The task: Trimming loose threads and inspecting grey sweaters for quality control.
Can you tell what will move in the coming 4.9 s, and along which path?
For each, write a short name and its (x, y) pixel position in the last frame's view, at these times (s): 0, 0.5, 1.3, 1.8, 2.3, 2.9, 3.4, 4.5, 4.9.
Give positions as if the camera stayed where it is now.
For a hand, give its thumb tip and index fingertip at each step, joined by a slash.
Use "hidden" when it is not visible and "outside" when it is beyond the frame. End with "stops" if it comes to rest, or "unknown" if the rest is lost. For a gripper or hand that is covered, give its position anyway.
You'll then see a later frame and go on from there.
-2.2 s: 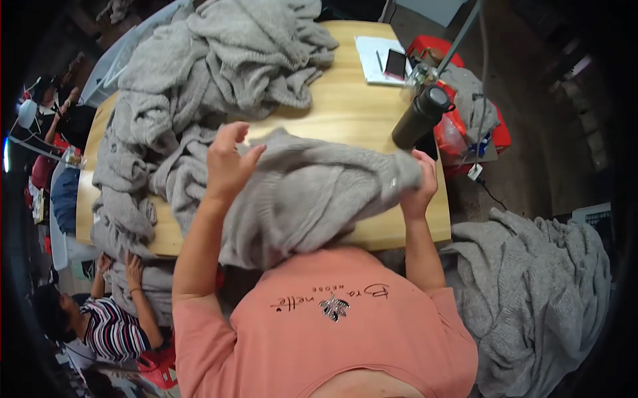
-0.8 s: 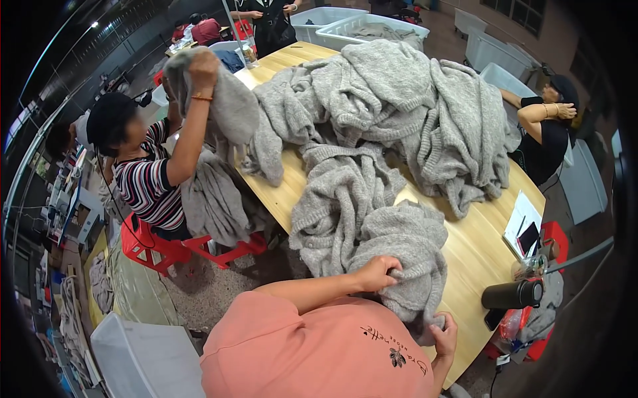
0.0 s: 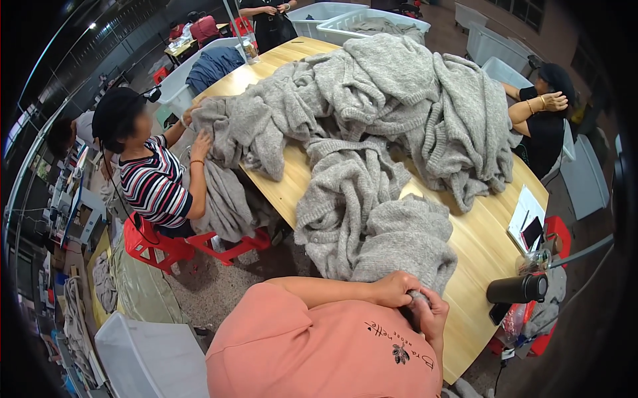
grey knit cardigan: (407, 247) (412, 248) (425, 249) (424, 248) (468, 284) (437, 282) (437, 270) (431, 280) (458, 276)
left hand: (406, 297)/(412, 293) (401, 301)/(405, 296) (408, 289)/(413, 285) (399, 282)/(412, 281) (397, 224)/(394, 212) (366, 223)/(373, 213) (439, 294)/(441, 292) (424, 268)/(427, 269) (447, 308)/(448, 306)
right hand: (416, 305)/(419, 293) (412, 306)/(415, 298) (417, 295)/(418, 290) (415, 287)/(415, 283) (495, 358)/(519, 372) (493, 326)/(498, 322) (466, 316)/(475, 305) (425, 324)/(426, 317) (447, 338)/(454, 334)

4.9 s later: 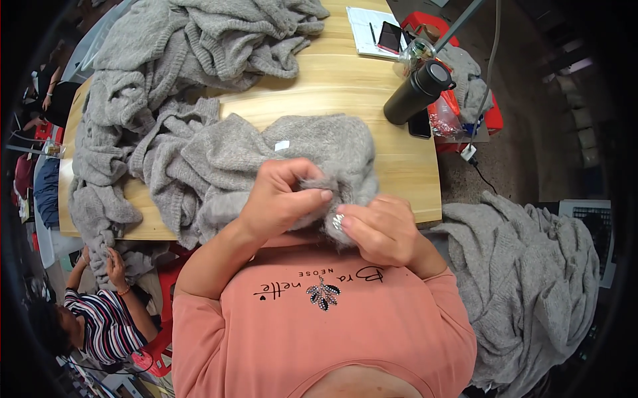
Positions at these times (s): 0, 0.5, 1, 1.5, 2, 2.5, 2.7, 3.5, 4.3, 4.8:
grey knit cardigan: (294, 154) (285, 156) (281, 157) (276, 161) (271, 158) (262, 156) (262, 152) (277, 155) stops
left hand: (322, 192)/(320, 190) (319, 191)/(322, 186) (314, 194)/(314, 186) (300, 191)/(303, 183) (290, 183)/(297, 174) (294, 178)/(296, 173) (296, 176)/(298, 171) (301, 182)/(305, 177) (299, 182)/(300, 176) (308, 192)/(308, 184)
right hand: (354, 223)/(351, 218) (338, 196)/(330, 188) (330, 194)/(320, 187) (321, 191)/(311, 180) (318, 186)/(311, 176) (313, 177)/(311, 163) (314, 188)/(314, 174) (323, 188)/(318, 176) (328, 184)/(321, 177) (317, 205)/(312, 178)

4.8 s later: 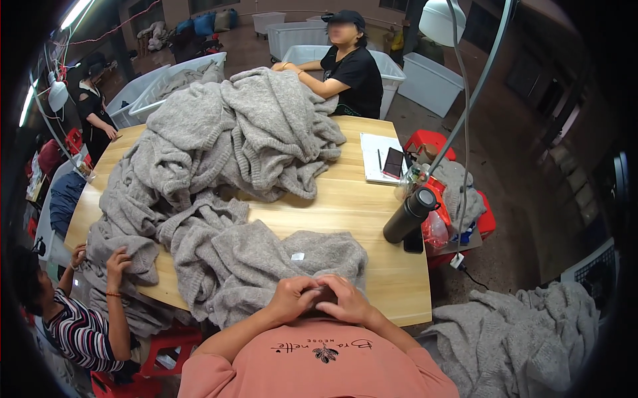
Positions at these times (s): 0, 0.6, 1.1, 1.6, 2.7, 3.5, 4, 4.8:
left hand: (315, 294)/(315, 288) (316, 295)/(314, 292) (310, 280)/(309, 285) (290, 276)/(291, 282) (318, 285)/(318, 285) (311, 291)/(313, 291) (309, 291)/(312, 285) (307, 285)/(310, 282)
right hand: (321, 305)/(320, 283) (321, 298)/(318, 297) (331, 287)/(329, 280) (345, 310)/(341, 308) (318, 312)/(316, 310) (323, 295)/(321, 295) (318, 290)/(314, 285) (321, 289)/(324, 290)

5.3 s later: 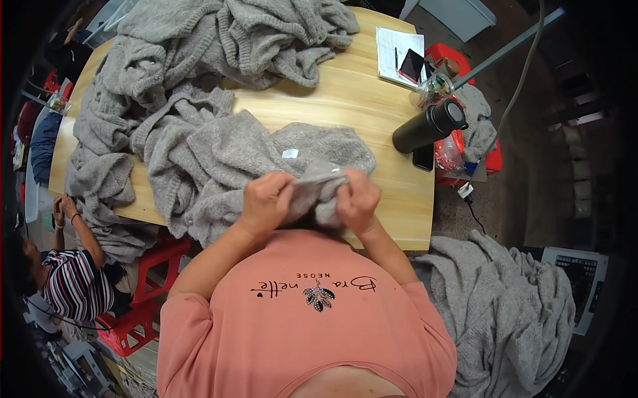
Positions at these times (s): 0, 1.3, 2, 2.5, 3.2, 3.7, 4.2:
grey knit cardigan: (289, 164) (292, 162) (312, 170) (295, 160) stops
left hand: (291, 187)/(293, 183) (312, 200)/(309, 200) (303, 182)/(305, 179) (329, 201)/(330, 204) (305, 200)/(310, 192) (302, 201)/(310, 196) (299, 197)/(307, 193)
right hand: (339, 185)/(341, 174) (325, 192)/(327, 188) (373, 222)/(369, 218) (340, 211)/(339, 206) (325, 201)/(320, 194) (324, 205)/(319, 197) (321, 204)/(318, 198)

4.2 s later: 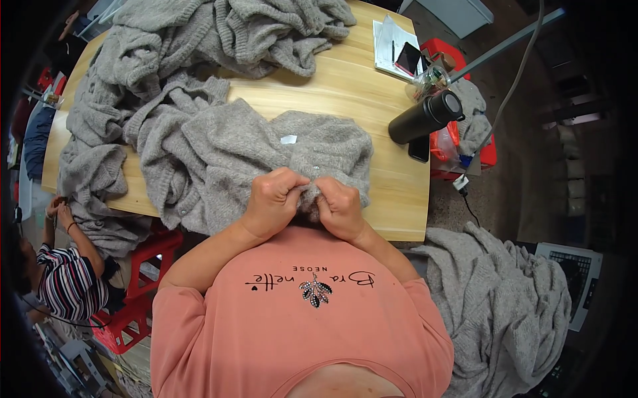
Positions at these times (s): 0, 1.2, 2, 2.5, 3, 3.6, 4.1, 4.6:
grey knit cardigan: (289, 154) (330, 184) (360, 170) (373, 179) stops
grey knit cardigan: (167, 141) (167, 141) (167, 141) (204, 162) (103, 142) (296, 174) (276, 178) (209, 148)
left hand: (296, 187)/(305, 183) (352, 135)/(364, 134) (279, 47)/(283, 42) (166, 174)/(154, 172) (218, 76)/(233, 75) (227, 150)/(229, 156) (271, 145)/(260, 142) (194, 18)/(189, 30)
right hand: (318, 195)/(316, 188) (327, 262)/(318, 246) (349, 207)/(364, 189) (318, 205)/(319, 185) (256, 194)/(251, 153) (389, 157)/(392, 152) (339, 191)/(340, 164) (355, 190)/(351, 180)

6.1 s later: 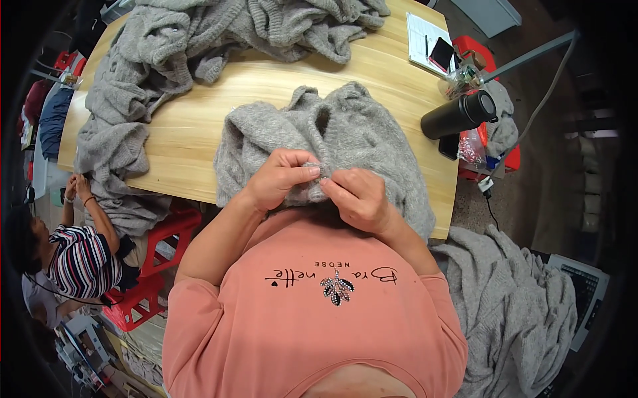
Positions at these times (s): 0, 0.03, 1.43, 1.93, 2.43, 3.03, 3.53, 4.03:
grey knit cardigan: (294, 149) (294, 149) (301, 151) (308, 149) (311, 150) (318, 152) (310, 151) (306, 149)
left hand: (317, 171)/(321, 175) (318, 171)/(322, 174) (301, 162)/(309, 153) (329, 178)/(329, 173) (326, 171)/(330, 173) (322, 160)/(324, 163) (351, 186)/(353, 189) (334, 179)/(339, 178)
right hand: (334, 190)/(333, 185) (334, 189)/(332, 184) (352, 164)/(347, 157) (350, 176)/(351, 164) (354, 172)/(359, 155) (375, 191)/(375, 180) (364, 199)/(365, 195) (345, 185)/(344, 180)

